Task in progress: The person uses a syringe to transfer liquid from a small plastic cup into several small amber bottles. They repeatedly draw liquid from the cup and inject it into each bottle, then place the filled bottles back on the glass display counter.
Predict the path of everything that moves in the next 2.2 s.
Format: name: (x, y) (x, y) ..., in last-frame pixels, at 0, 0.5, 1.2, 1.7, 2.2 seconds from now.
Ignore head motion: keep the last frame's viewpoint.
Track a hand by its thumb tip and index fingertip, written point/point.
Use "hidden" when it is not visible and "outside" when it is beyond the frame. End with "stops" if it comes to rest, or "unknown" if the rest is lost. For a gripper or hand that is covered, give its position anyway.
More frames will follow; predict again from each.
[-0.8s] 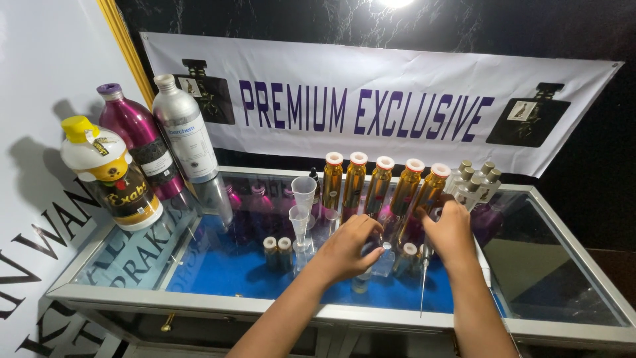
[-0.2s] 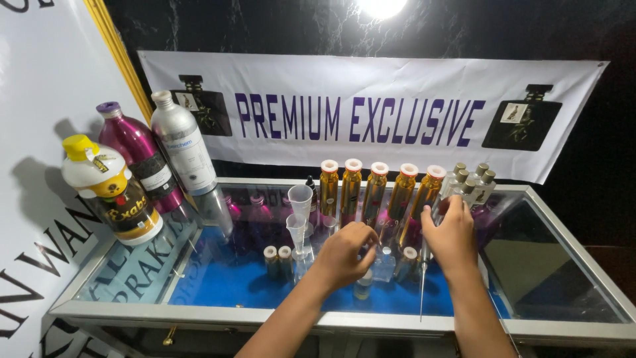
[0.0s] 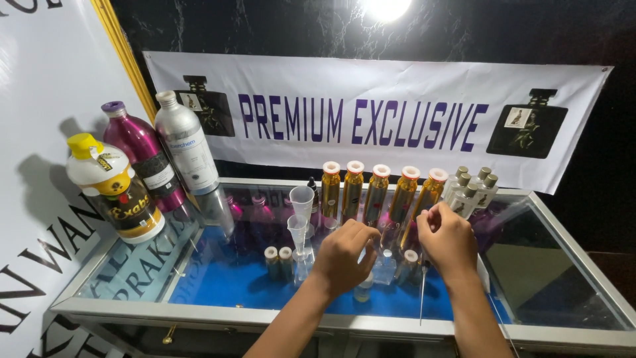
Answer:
small clear plastic measuring cup: (297, 232) (297, 232) (318, 230) (378, 225) (396, 219)
left hand: (370, 242)/(377, 240) (313, 228)/(295, 214) (326, 240)/(315, 238) (381, 240)/(371, 237) (345, 241)/(344, 232)
right hand: (420, 216)/(429, 227) (417, 219)/(424, 227) (412, 222)/(417, 231) (387, 237)/(389, 222) (391, 231)/(401, 228)

